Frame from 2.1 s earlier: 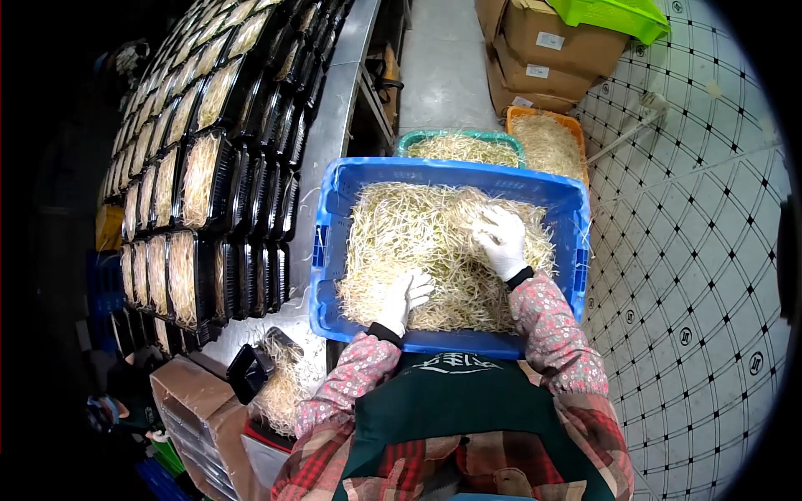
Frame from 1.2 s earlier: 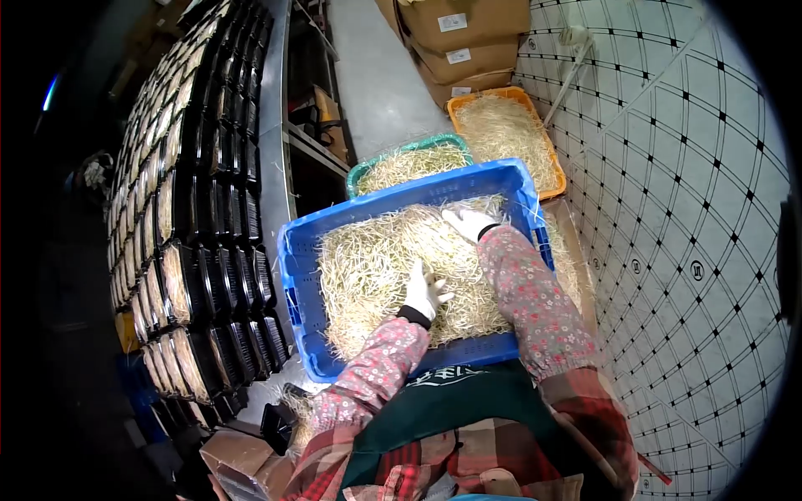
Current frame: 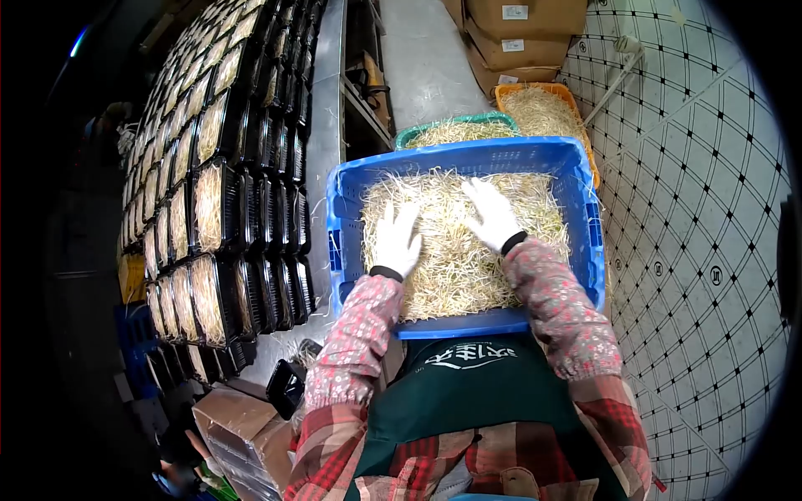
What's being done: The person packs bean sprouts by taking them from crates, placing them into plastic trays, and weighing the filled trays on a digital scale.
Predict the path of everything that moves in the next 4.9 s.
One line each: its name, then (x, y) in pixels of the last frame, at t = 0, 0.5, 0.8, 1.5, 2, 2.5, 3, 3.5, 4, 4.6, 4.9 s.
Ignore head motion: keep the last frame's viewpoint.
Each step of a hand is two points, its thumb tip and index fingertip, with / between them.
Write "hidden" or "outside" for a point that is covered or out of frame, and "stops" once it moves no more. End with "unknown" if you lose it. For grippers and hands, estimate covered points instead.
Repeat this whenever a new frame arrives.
bunch of bean sprouts: hidden hidden hidden hidden (430, 262) (430, 229) (430, 230) (413, 218) (432, 237) (406, 249) (391, 258)
left hand: (417, 241)/(415, 213) (403, 301)/(404, 282) (423, 268)/(423, 242) (416, 283)/(418, 258) (428, 283)/(419, 247) (424, 258)/(413, 217) (422, 245)/(412, 226) (407, 292)/(413, 258) (424, 251)/(416, 228) (391, 262)/(375, 237) (371, 266)/(377, 256)
right hand: (469, 218)/(469, 191) (515, 290)/(504, 280) (469, 256)/(463, 229) (457, 278)/(443, 252) (443, 280)/(444, 235) (462, 252)/(448, 207) (449, 237)/(440, 213) (428, 230)/(422, 201) (459, 247)/(455, 228) (438, 234)/(420, 214) (401, 264)/(401, 215)

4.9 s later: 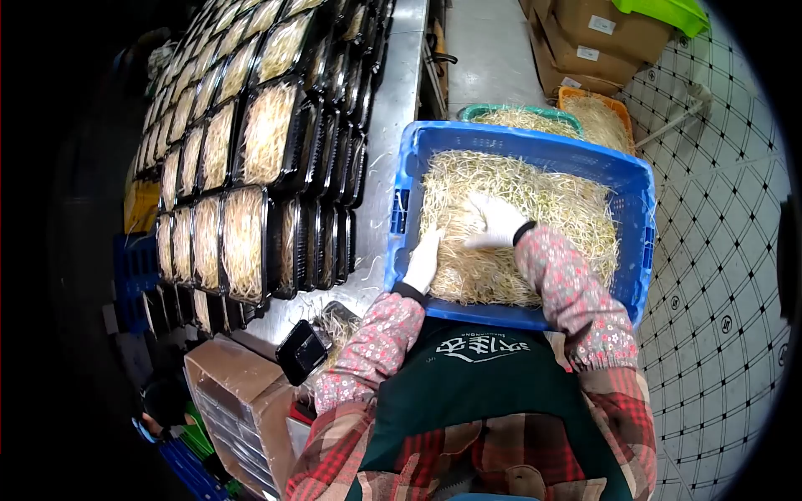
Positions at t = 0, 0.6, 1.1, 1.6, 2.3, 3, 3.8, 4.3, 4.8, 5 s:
black plastic tray: (302, 351) (289, 361) (304, 345) (288, 390) (305, 466) (302, 469) (296, 476) (296, 470) (291, 478) (291, 470)
bunch of bean sprouts: (461, 233) (470, 218) (472, 249) (409, 277) (297, 477) (298, 467) (296, 476) (295, 467) (290, 475) (289, 476)
left hand: (433, 236)/(438, 227) (284, 347)/(275, 338) (297, 368)/(297, 373) (279, 398)/(265, 402) (303, 469)/(293, 467) (303, 463)/(289, 459) (293, 497)/(281, 495) (306, 458)/(286, 455) (302, 468)/(285, 466) (301, 452)/(293, 448)
right hand: (469, 241)/(476, 190) (477, 245)/(481, 185) (484, 256)/(481, 212) (443, 284)/(413, 227) (306, 465)/(291, 466) (301, 441)/(295, 436) (305, 420)/(269, 402) (305, 450)/(301, 444) (286, 432)/(265, 418) (302, 470)/(279, 453)

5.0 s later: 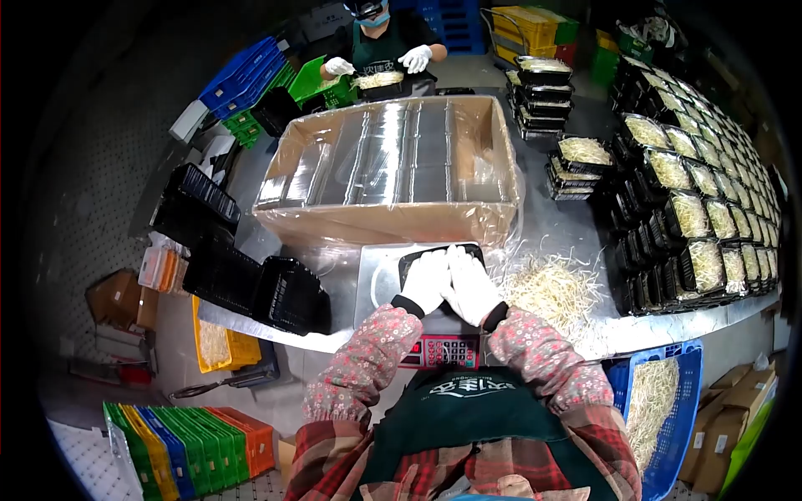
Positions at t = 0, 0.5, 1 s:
clear plastic lid: hidden (482, 167) (444, 211)
left hand: (449, 274)/(447, 260) (443, 266)/(441, 249) (376, 242)/(379, 222)
right hand: (440, 285)/(456, 247) (477, 175)/(476, 169) (449, 198)/(451, 194)

